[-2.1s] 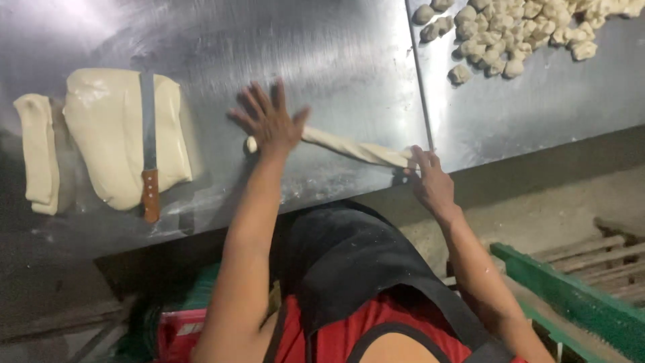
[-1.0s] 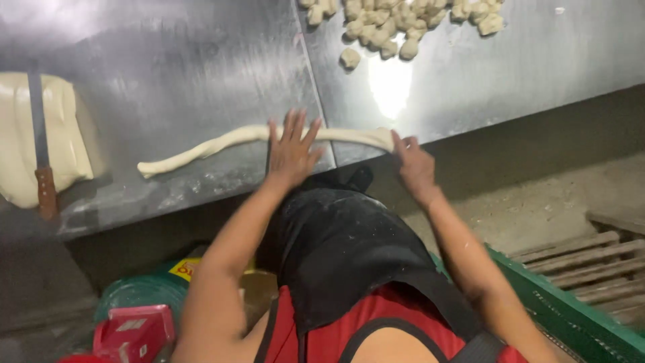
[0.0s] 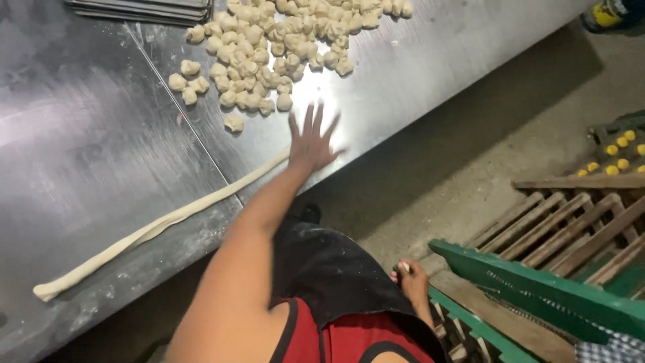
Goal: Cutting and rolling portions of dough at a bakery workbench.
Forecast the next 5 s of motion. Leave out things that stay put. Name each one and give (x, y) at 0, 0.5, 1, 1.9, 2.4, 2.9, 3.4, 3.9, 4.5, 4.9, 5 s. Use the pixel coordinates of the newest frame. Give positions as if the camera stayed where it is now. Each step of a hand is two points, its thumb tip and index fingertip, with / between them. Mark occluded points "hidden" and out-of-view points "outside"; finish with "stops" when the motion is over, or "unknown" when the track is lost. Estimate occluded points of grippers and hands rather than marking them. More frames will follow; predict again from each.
long rolled dough rope: (181, 214) (181, 211) (129, 245) (134, 231) (116, 239) (145, 229) (128, 251) (96, 263) (47, 274) (119, 248) (123, 238)
left hand: (348, 148)/(337, 112) (324, 178)/(315, 170) (254, 194)/(251, 187) (174, 175)/(152, 130) (216, 196)/(223, 196) (207, 153)/(210, 151) (218, 182)/(219, 178) (172, 176)/(175, 178) (148, 201)/(160, 198) (178, 173)/(181, 172) (168, 165)/(174, 162)
right hand: (399, 264)/(399, 261) (343, 177)/(344, 164) (235, 190)/(241, 175) (86, 199)/(72, 164) (194, 186)/(211, 187) (180, 253)/(203, 255) (205, 166)/(204, 156) (167, 210)/(176, 223) (108, 191)/(123, 181) (167, 234)/(182, 243) (137, 274)/(155, 269)

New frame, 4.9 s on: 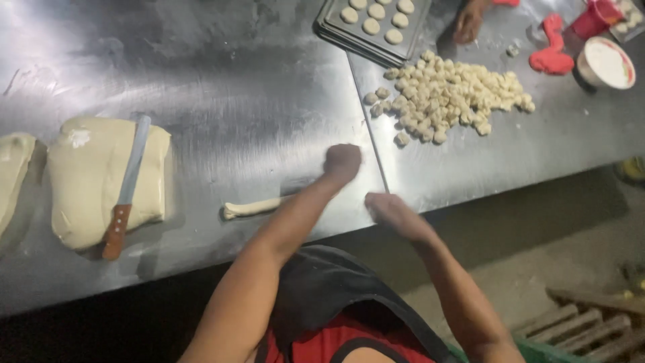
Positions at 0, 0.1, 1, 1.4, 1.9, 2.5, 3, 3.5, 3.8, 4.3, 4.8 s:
long rolled dough rope: (279, 203) (277, 198) (295, 199) (314, 199) (308, 196) (301, 205) (273, 210) (348, 169) (305, 195) (293, 200) (309, 206)
left hand: (358, 156)/(354, 156) (344, 150)/(343, 150) (367, 162)/(365, 164) (361, 169)/(366, 150) (383, 180)/(381, 181) (361, 177)/(354, 179) (357, 169)/(351, 171) (352, 177)/(347, 184) (381, 178)/(377, 177) (350, 168)/(354, 145) (365, 187)/(360, 185)
right hand: (372, 189)/(376, 199) (360, 207)/(367, 209) (377, 167)/(374, 181) (364, 174)/(361, 165) (398, 163)/(389, 177) (379, 165)/(378, 157) (361, 169)/(356, 180) (365, 172)/(365, 161) (393, 158)/(386, 166) (368, 181)/(375, 161) (369, 164)/(365, 171)

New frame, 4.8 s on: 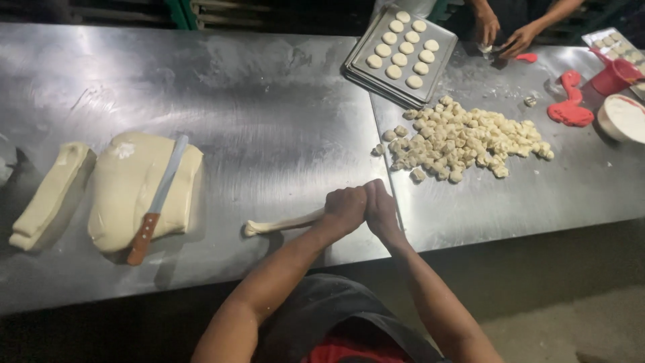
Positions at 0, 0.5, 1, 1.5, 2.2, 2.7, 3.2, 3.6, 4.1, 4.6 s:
long rolled dough rope: (307, 219) (306, 213) (304, 208) (340, 207) (346, 193) (352, 181) (365, 177) (375, 173) hidden hidden
left hand: (364, 207)/(359, 206) (325, 198)/(345, 174) (377, 202)/(376, 199) (364, 179)/(374, 159) (364, 181)/(355, 181) (358, 189)/(355, 195) (369, 185)/(366, 188) (384, 183)/(380, 164) (383, 185)/(379, 188) (345, 187)/(354, 160)
right hand: (367, 184)/(364, 192) (328, 195)/(337, 180) (387, 175)/(380, 182) (368, 177)/(376, 153) (360, 184)/(355, 194) (368, 179)/(372, 173) (382, 188)/(378, 204) (382, 183)/(383, 173) (391, 170)/(385, 173) (351, 188)/(355, 173)

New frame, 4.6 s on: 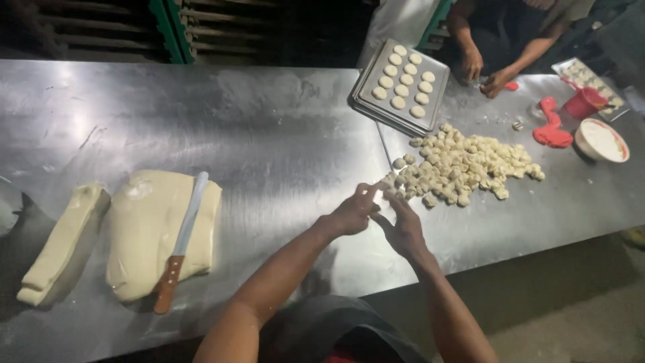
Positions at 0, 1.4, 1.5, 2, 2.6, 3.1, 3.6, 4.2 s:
long rolled dough rope: hidden (404, 193) (406, 194) hidden hidden (348, 220) hidden hidden
left hand: (359, 210)/(366, 183) (408, 200)/(400, 197) (414, 202)/(401, 201) (352, 206)/(351, 199) (380, 220)/(370, 218) (380, 226)/(377, 229) (351, 252)/(341, 235) (336, 215)/(313, 192)
right hand: (375, 216)/(378, 201) (420, 185)/(419, 178) (418, 188)/(409, 183) (382, 246)/(387, 246) (379, 204)/(372, 203) (392, 214)/(384, 226) (416, 230)/(420, 208) (362, 249)/(359, 235)

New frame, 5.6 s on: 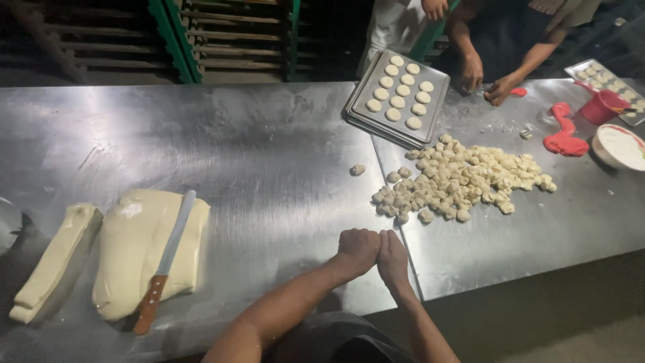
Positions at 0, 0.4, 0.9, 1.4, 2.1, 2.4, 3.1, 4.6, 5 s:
long rolled dough rope: hidden hidden (373, 220) (368, 229) (362, 241) (376, 248) (336, 257) hidden hidden
long knife with wooden handle: (166, 261) (166, 261) (166, 261) (166, 261) (166, 261) (166, 261) (166, 261) (184, 259) (187, 265)
left hand: (375, 245)/(372, 247) (345, 229)/(346, 221) (371, 230)/(362, 230) (406, 229)/(403, 232) (375, 242)/(365, 240) (384, 245)/(379, 249) (345, 260)/(340, 262) (192, 285)/(183, 283) (199, 281)/(190, 276)
right hand: (384, 231)/(381, 241) (374, 254)/(375, 250) (385, 214)/(384, 208) (415, 216)/(408, 223) (396, 256)/(391, 230) (387, 260)/(378, 240) (341, 269)/(339, 251) (204, 225)/(210, 208) (209, 225)/(211, 213)

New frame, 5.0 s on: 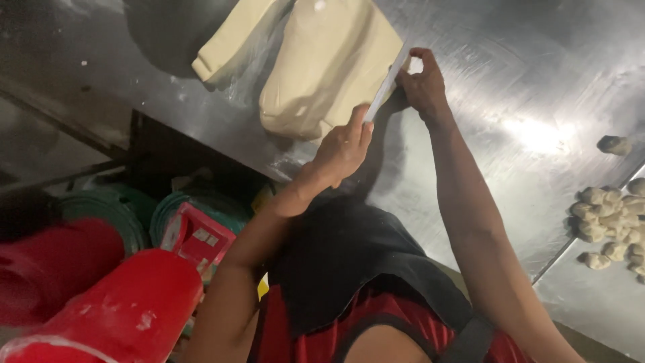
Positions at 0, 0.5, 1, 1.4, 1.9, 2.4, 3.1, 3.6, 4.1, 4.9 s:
long knife with wooden handle: (373, 111) (389, 105) (344, 142) (220, 171) (196, 179) (183, 106) (128, 47) (112, 37) (157, 32) (190, 123)
white plastic dough scraper: hidden hidden hidden hidden hidden hidden outside outside outside (197, 38)
left hand: (369, 134)/(365, 123) (364, 139)/(364, 147) (329, 170)/(331, 177) (239, 203)/(237, 194) (236, 201)/(242, 196) (139, 84)/(142, 86) outside outside outside (215, 67)/(217, 66)
right hand: (400, 69)/(410, 55) (420, 84)/(423, 80) (378, 101)/(377, 115) (258, 205)/(253, 209) (227, 231)/(230, 226) (219, 159)/(232, 166) (169, 99)/(185, 104) (138, 90)/(153, 93) (168, 94)/(177, 99) (182, 164)/(184, 169)

